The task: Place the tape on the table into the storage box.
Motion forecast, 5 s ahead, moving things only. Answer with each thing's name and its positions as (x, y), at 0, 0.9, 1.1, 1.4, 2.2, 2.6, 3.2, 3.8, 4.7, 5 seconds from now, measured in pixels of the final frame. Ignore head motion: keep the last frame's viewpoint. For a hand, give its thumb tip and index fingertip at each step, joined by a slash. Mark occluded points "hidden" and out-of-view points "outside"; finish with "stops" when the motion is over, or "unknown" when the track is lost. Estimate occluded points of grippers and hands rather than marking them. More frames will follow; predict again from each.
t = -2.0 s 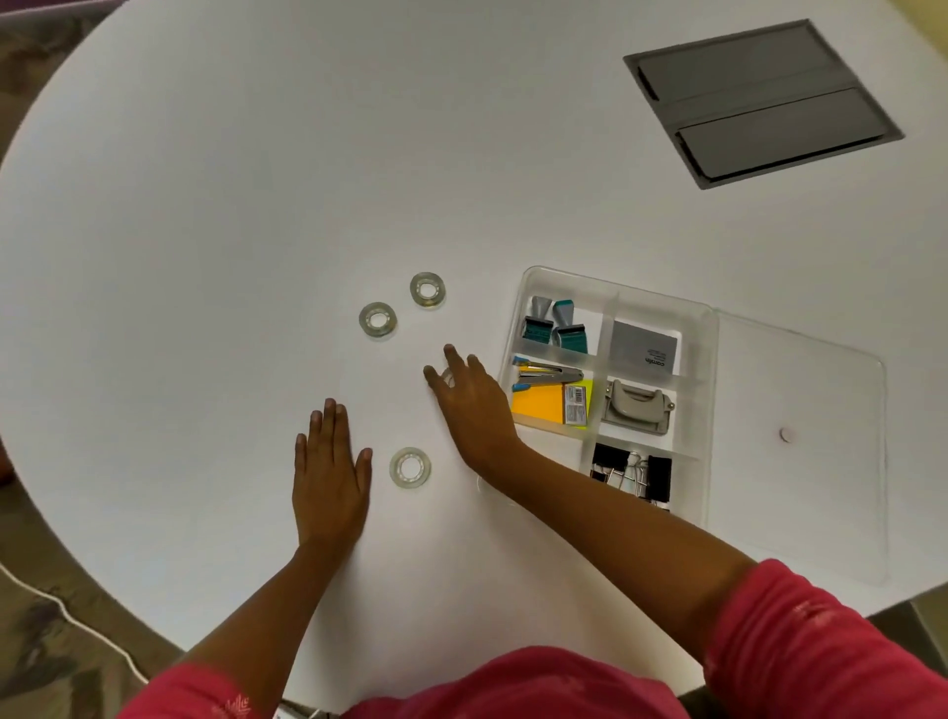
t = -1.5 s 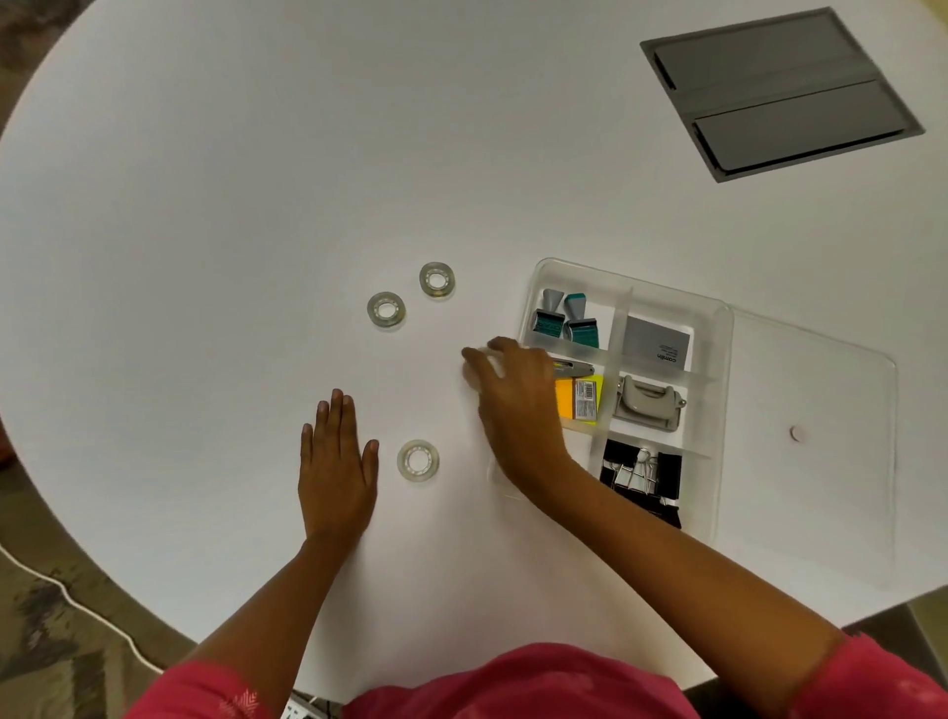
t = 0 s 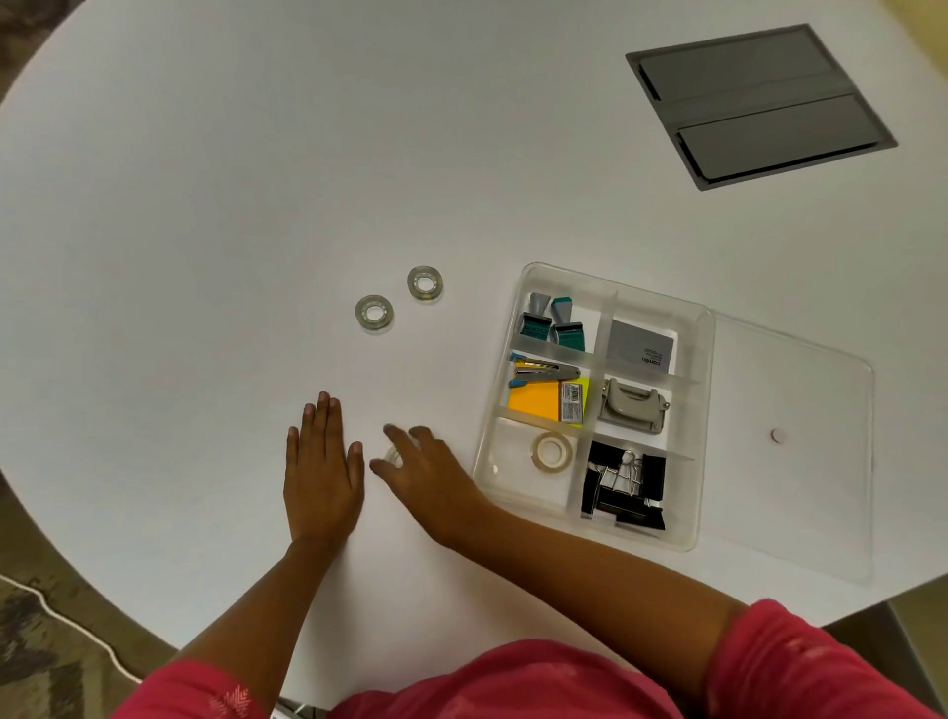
clear tape roll: (396, 457) (511, 450) (505, 446) (506, 444) stops
clear tape roll: (425, 282) (425, 282) (425, 282) (425, 282) (416, 294) (513, 393) (534, 442) (551, 484) stops
clear tape roll: (373, 311) (373, 311) (373, 311) (373, 311) (373, 311) (373, 311) (373, 311) (377, 313) (393, 353) (495, 420)
left hand: (350, 444)/(326, 404) (347, 447)/(328, 405) (346, 446)/(328, 405) (343, 448)/(327, 404) (340, 449)/(328, 404) (341, 448)/(327, 403) (346, 445)/(329, 404) (386, 353)/(368, 298) (403, 374)/(401, 344) (512, 443)/(516, 400)
right hand: (413, 492)/(383, 457) (519, 471)/(514, 431) (519, 453)/(506, 430) (493, 396)/(482, 389) (437, 300)/(409, 271) (514, 425)/(504, 368) (552, 480)/(526, 461) (685, 477)/(700, 433) (704, 501)/(705, 485) (703, 505)/(703, 485)

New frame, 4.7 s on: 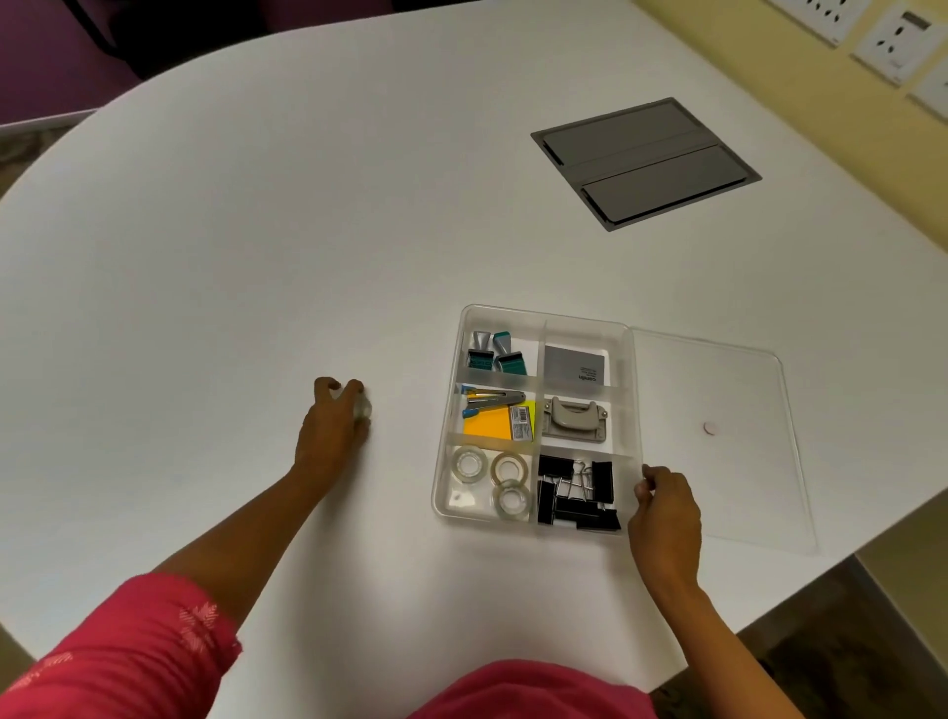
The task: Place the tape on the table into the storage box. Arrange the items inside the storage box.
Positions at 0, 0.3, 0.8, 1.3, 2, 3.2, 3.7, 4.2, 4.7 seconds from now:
clear tape roll: (511, 501) (511, 501) (511, 501) (511, 501) hidden (505, 473) (507, 468) (512, 470) hidden
clear tape roll: (353, 402) (447, 444) (457, 468) (466, 490) stops
left hand: (363, 419)/(359, 392) (464, 462)/(462, 422) (484, 494)/(476, 450) (450, 474)/(443, 440) (440, 494)/(437, 493) (442, 493)/(434, 504) stops
right hand: (649, 493)/(648, 479) (648, 497)/(646, 479) (649, 497)/(648, 480) (632, 505)/(653, 456) (529, 547)/(518, 510) (517, 502)/(521, 496) (530, 497)/(527, 489) (534, 512)/(536, 496) (501, 513)/(498, 485)

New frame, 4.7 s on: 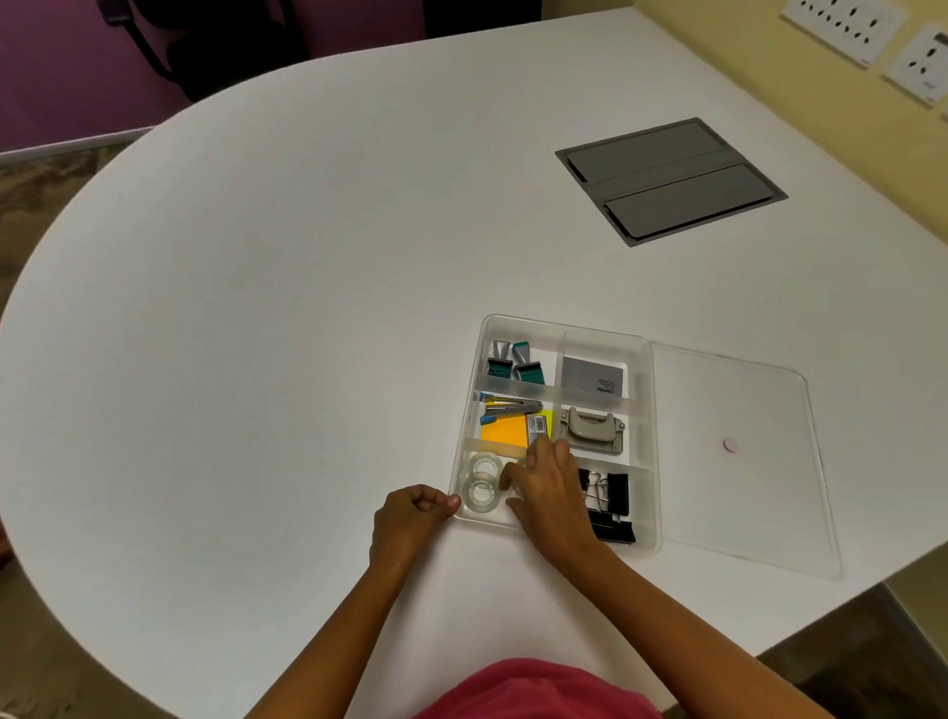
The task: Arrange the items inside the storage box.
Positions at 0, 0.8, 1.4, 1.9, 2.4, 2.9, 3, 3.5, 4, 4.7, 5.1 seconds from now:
clear tape roll: (481, 494) (484, 468) (492, 470) stops
right hand: (515, 518)/(513, 490) (503, 484)/(497, 474) (513, 496)/(513, 484) (494, 510)/(507, 475) (538, 509)/(545, 493) (524, 519)/(538, 480) (515, 511)/(525, 472) (510, 508)/(515, 484) (504, 503)/(510, 480) (510, 474)/(537, 479) (530, 460)/(542, 469)

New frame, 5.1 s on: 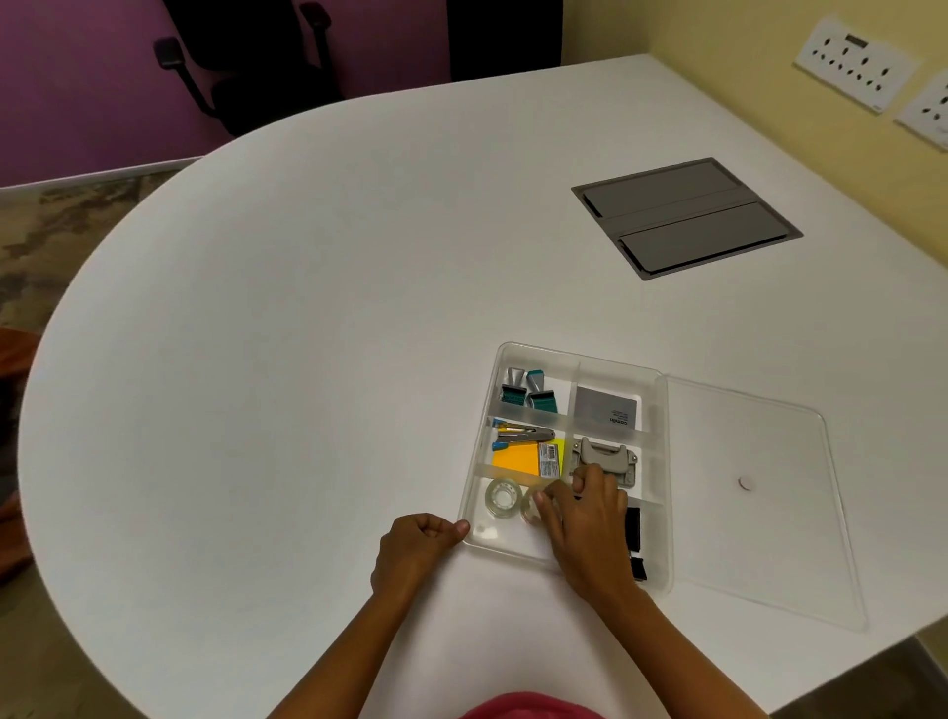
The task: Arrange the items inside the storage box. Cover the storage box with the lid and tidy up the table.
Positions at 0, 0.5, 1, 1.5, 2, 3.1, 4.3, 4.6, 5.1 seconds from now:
clear plastic lid: (754, 489) (754, 489) (759, 495) (771, 495) (754, 360) (573, 454) (570, 456) stops
left hand: (467, 522)/(455, 536) (464, 518)/(458, 550) (462, 518)/(457, 549) (464, 519)/(458, 548) (463, 520)/(459, 548) (473, 525)/(461, 537) (454, 533)/(463, 538) (461, 512)/(462, 502) (497, 381)/(487, 381)
right hand: (541, 491)/(552, 501) (704, 575)/(704, 555) (694, 594)/(676, 579) (703, 584)/(704, 597) (815, 472)/(804, 465) (653, 570)/(677, 578) (662, 579)/(659, 583) (660, 530)/(661, 541) (655, 413)/(663, 432)

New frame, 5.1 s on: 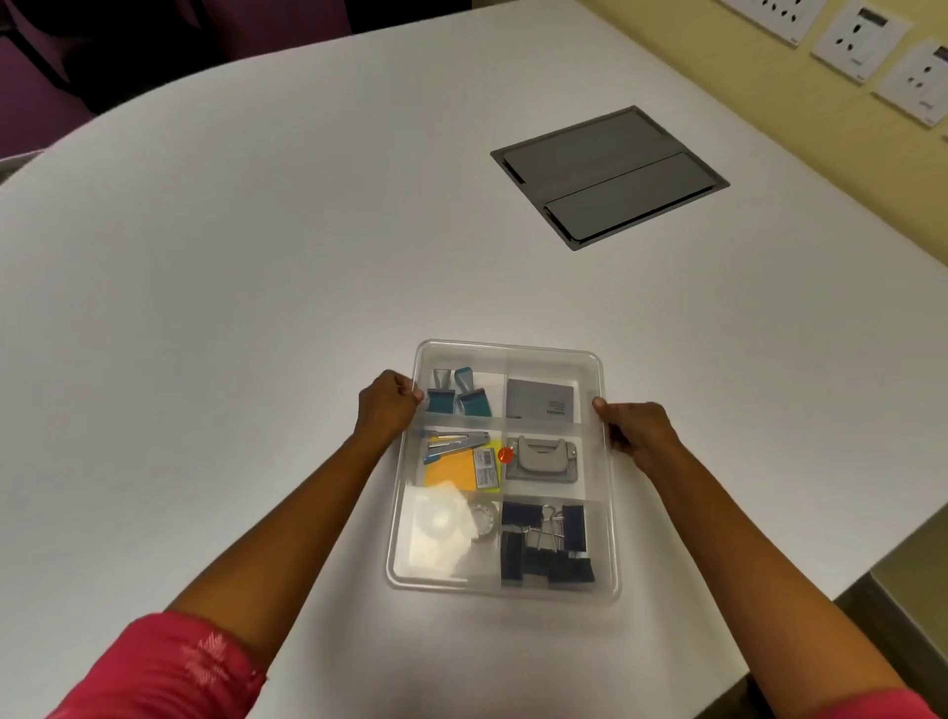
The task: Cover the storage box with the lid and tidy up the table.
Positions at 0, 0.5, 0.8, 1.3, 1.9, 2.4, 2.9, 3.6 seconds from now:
left hand: (418, 389)/(408, 389) (425, 347)/(413, 356) (425, 348)/(419, 353) (454, 437)/(422, 391) (443, 474)/(408, 425) (440, 477)/(410, 428) (452, 381)/(428, 342) (444, 372)/(426, 338)
right hand: (590, 402)/(600, 419) (587, 367)/(591, 374) (587, 367)/(593, 376) (568, 435)/(601, 397) (574, 491)/(609, 451) (570, 496)/(606, 452) (574, 385)/(604, 357) (578, 388)/(607, 356)

